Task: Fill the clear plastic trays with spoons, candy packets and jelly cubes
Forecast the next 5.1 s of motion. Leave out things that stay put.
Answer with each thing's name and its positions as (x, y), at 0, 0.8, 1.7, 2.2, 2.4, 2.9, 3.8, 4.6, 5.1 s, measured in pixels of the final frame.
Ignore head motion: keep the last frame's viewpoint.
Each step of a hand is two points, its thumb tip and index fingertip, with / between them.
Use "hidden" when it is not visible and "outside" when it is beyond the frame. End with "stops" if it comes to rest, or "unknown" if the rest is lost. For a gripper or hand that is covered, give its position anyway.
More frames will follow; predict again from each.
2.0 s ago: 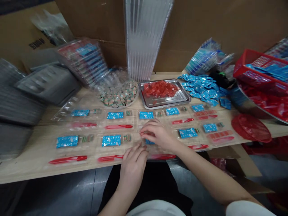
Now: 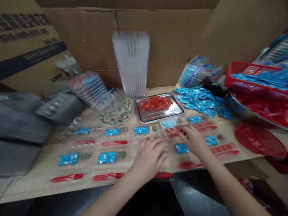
clear plastic jelly insert tray: (175, 131) (168, 131) stops
clear plastic jelly insert tray: hidden (113, 145) (114, 160) (103, 162) (110, 160) (117, 155) (142, 114) (137, 135) (138, 141)
left hand: (166, 155)/(169, 144) (119, 142)/(120, 135) (117, 165)/(114, 153) (104, 167)/(101, 153) (110, 170)/(105, 151) (127, 163)/(125, 148) (138, 120)/(141, 120) (132, 140)/(137, 132) (132, 145)/(137, 138)
right hand: (178, 130)/(176, 128) (128, 154)/(122, 152) (148, 119)/(149, 122) (156, 112)/(156, 114) (140, 113)/(141, 113) (156, 106)/(158, 103) (156, 104)/(160, 100) (145, 117)/(144, 115) (146, 111)/(145, 111)

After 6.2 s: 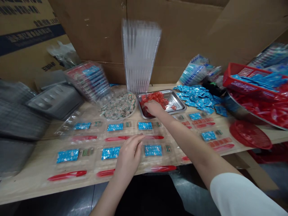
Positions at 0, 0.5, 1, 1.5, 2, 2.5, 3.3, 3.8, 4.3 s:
clear plastic jelly insert tray: (146, 139) (155, 148) (156, 148) (151, 146) (157, 152) (153, 151) (151, 148) (154, 147) (155, 145)
red jelly cube: (146, 108) (155, 138) (158, 144) (160, 144) hidden hidden hidden hidden hidden
red jelly cube: hidden hidden hidden (164, 110) (158, 145) (155, 146) hidden hidden hidden
red jelly cube: hidden hidden hidden hidden hidden hidden (147, 139) (149, 145) (149, 145)
red jelly cube: hidden hidden hidden hidden hidden hidden hidden (167, 113) (162, 124)
left hand: (140, 143)/(145, 137) (153, 167)/(159, 160) (152, 167)/(157, 162) (155, 163)/(160, 160) (158, 148)/(156, 147) (150, 168)/(154, 164) (148, 168)/(153, 165) (147, 167)/(153, 165) (151, 152)/(152, 143)
right hand: (147, 108)/(145, 106) (157, 138)/(156, 137) (158, 146)/(157, 146) (161, 112)/(161, 113) (159, 144)/(159, 146) (155, 146)/(154, 146) (152, 133)/(151, 134) (166, 116)/(165, 117) (164, 123)/(161, 118)

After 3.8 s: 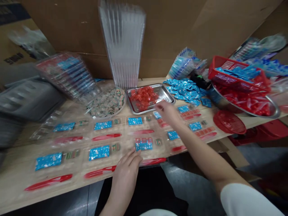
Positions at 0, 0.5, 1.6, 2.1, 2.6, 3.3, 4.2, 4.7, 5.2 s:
clear plastic jelly insert tray: (144, 142) (144, 140) (139, 147) (139, 141) (140, 144) (140, 144) (139, 148) (152, 150) (182, 137)
red jelly cube: (156, 107) (151, 118) (132, 141) (132, 142) hidden hidden hidden hidden hidden
red jelly cube: hidden hidden hidden (145, 107) (139, 135) (130, 157) (129, 151) hidden hidden
left hand: (137, 162)/(143, 159) (139, 147)/(140, 138) (134, 164)/(138, 161) (138, 164)/(142, 160) (131, 151)/(131, 144) (126, 158)/(126, 154) (134, 167)/(133, 168) (131, 159)/(129, 164) (166, 139)/(160, 136)
right hand: (155, 110)/(155, 110) (152, 117)/(149, 113) (133, 141)/(132, 141) (146, 108)/(144, 106) (141, 133)/(137, 134) (134, 156)/(129, 153) (132, 149)/(129, 147) (165, 145)/(158, 138) (186, 125)/(182, 121)

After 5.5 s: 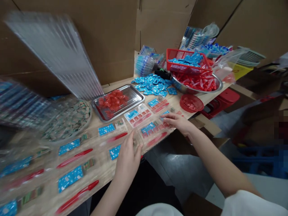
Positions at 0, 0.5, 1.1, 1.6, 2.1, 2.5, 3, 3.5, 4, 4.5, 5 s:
clear plastic jelly insert tray: hidden hidden (56, 129) (95, 146) (98, 151) (115, 150) (118, 150) (116, 149) (118, 147) (118, 150) (118, 150)
red jelly cube: hidden hidden hidden hidden hidden (116, 108) (127, 143) stops
red jelly cube: hidden hidden hidden hidden hidden hidden hidden (123, 101) (113, 112) (122, 161) (119, 164)
left hand: (141, 144)/(136, 131) (151, 152)/(153, 140) (102, 169)/(104, 158) (83, 159)/(83, 152) (102, 165)/(95, 152) (119, 173)/(122, 161) (120, 172)/(123, 160) (120, 171)/(122, 159) (118, 172)/(117, 159) (121, 164)/(122, 162) (117, 165)/(118, 167)
right hand: (163, 119)/(160, 117) (165, 127)/(162, 123) (71, 138)/(72, 137) (111, 140)/(111, 133) (119, 112)/(119, 112) (116, 108)/(115, 107) (127, 146)/(125, 145) (124, 102)/(124, 101) (113, 115)/(113, 115) (114, 162)/(120, 155) (123, 169)/(114, 163)

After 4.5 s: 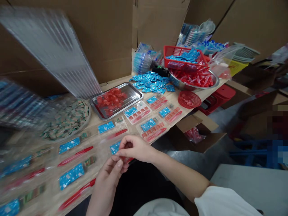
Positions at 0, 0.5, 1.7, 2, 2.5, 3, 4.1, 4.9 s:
red jelly cube: (123, 156) (120, 159) (120, 142) (120, 142) hidden hidden hidden hidden
red jelly cube: hidden hidden (114, 107) (116, 133) (116, 143) (115, 147) (114, 144) hidden
red jelly cube: hidden hidden hidden hidden hidden hidden (111, 108) (101, 150)
left hand: (122, 159)/(123, 157) (119, 160)/(119, 162) (116, 166)/(121, 160) (117, 165)/(121, 159) (117, 166)/(120, 159) (117, 165)/(120, 160) (114, 167)/(119, 158) (98, 149)/(99, 154)
right hand: (116, 157)/(121, 150) (124, 163)/(115, 159) (114, 109)/(113, 107) (116, 134)/(115, 132) (113, 139)/(111, 134) (113, 147)/(113, 143) (110, 109)/(111, 110) (107, 110)/(106, 112)

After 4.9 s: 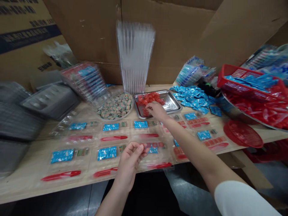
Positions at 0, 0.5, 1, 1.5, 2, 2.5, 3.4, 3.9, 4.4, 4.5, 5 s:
red jelly cube: (144, 146) (141, 140) hidden hidden hidden hidden hidden hidden hidden hidden hidden
red jelly cube: (147, 110) (154, 113) (204, 150) (245, 145) (184, 146) (192, 149) (177, 158) (149, 161) (142, 146) stops
left hand: (143, 145)/(140, 149) (140, 137)/(140, 135) (185, 153)/(186, 141) (195, 160)/(199, 155) (179, 150)/(176, 142) (177, 154)/(175, 150) (174, 152)/(170, 159) (146, 165)/(147, 166) (144, 169)/(149, 165) stops
right hand: (148, 111)/(146, 111) (155, 111)/(152, 112) (203, 135)/(199, 137) (266, 132)/(244, 130) (189, 145)/(181, 135) (195, 148)/(191, 149) (176, 164)/(171, 155) (151, 165)/(147, 157) (142, 145)/(140, 146) (142, 147)/(141, 148) (149, 111)/(148, 106)

